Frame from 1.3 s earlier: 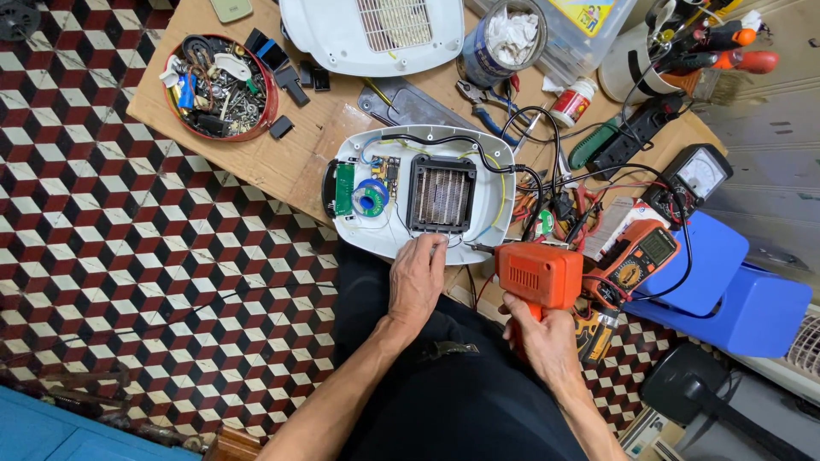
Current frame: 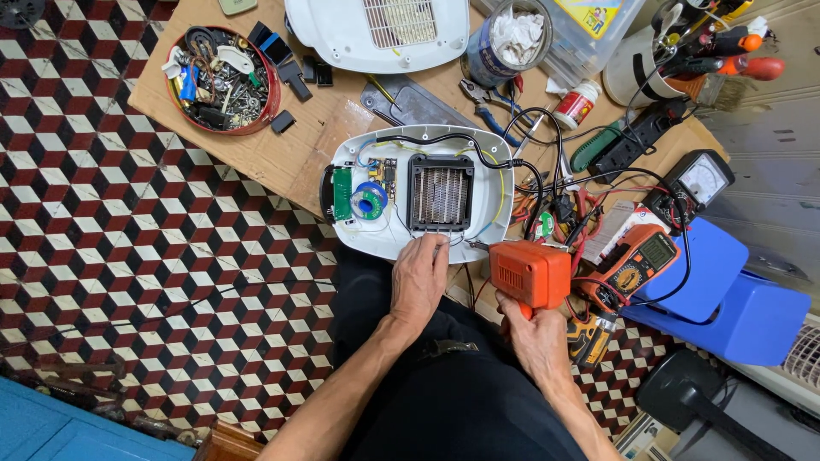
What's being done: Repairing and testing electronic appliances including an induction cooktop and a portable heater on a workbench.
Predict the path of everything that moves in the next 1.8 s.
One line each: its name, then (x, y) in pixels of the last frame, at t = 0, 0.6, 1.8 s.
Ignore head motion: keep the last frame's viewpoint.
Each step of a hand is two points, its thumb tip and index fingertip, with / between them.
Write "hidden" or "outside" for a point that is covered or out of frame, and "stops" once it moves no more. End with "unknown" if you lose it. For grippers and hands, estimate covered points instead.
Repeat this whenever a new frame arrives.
orange soldering gun: (529, 274) (526, 273) (601, 299)
left hand: (445, 248)/(441, 243) (446, 248)/(441, 242) (459, 266)/(457, 257)
right hand: (503, 298)/(505, 309) (501, 297)/(504, 308) (573, 302)/(555, 316)

